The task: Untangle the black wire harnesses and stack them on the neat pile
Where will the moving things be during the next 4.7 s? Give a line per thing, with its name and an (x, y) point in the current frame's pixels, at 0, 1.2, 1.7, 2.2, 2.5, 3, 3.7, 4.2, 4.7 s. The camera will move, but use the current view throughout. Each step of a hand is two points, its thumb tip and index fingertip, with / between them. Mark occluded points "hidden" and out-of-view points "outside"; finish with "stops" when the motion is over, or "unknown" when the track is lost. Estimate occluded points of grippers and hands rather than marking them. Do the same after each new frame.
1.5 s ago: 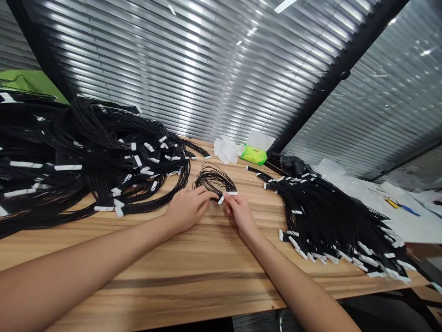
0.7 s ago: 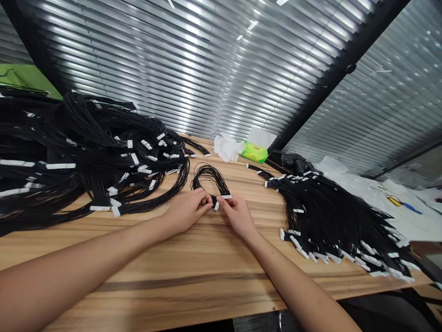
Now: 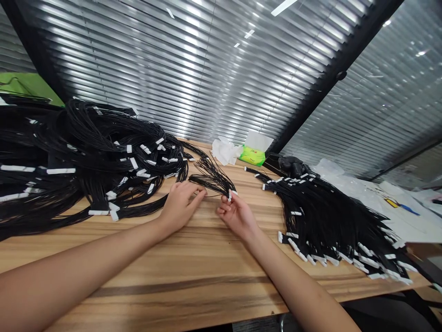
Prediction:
black wire harness with white connectors: (214, 182) (204, 195) (197, 199) (189, 204) stops
left hand: (205, 192)/(204, 196) (200, 182)/(205, 176) unknown
right hand: (229, 189)/(230, 196) (229, 206)/(230, 218) (222, 207)/(220, 216) (213, 213)/(211, 226) (210, 214)/(210, 228) stops

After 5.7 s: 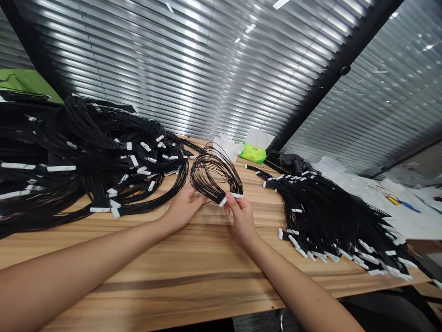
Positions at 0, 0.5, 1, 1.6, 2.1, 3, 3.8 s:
left hand: (211, 193)/(214, 186) (211, 200)/(216, 197) (210, 199)/(218, 195) (210, 199)/(217, 197) (208, 199)/(209, 202) (206, 192)/(206, 201) (193, 177)/(187, 177)
right hand: (227, 193)/(223, 202) (227, 192)/(228, 207) (227, 191)/(227, 207) (224, 191)/(225, 207) (218, 195)/(218, 207) (231, 187)/(230, 192) (228, 196)/(229, 206)

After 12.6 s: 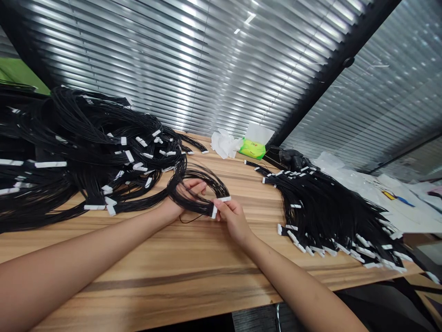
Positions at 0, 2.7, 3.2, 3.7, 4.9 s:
black wire harness with white connectors: (198, 191) (192, 197) (216, 179) (221, 175) (215, 177)
left hand: (208, 184)/(206, 190) (212, 189)/(211, 191) (211, 195)/(211, 192) (198, 188)/(200, 176) (208, 195)/(216, 196)
right hand: (216, 198)/(217, 215) (213, 202)/(214, 218) (232, 190)/(224, 199) (234, 188)/(232, 205) (226, 189)/(226, 205)

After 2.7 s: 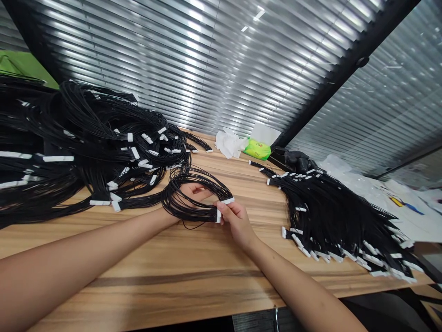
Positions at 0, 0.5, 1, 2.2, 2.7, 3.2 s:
black wire harness with white connectors: (197, 196) (221, 178) (226, 175) (220, 177) (220, 177) (216, 180)
left hand: (217, 188)/(216, 190) (216, 195)/(215, 191) (203, 187)/(206, 175) (213, 195)/(221, 195) (212, 194)/(222, 195) (215, 197)/(217, 197)
right hand: (219, 202)/(219, 218) (238, 190)/(230, 199) (239, 189)/(237, 206) (231, 189)/(231, 205) (231, 188)/(231, 203) (225, 190)/(226, 204)

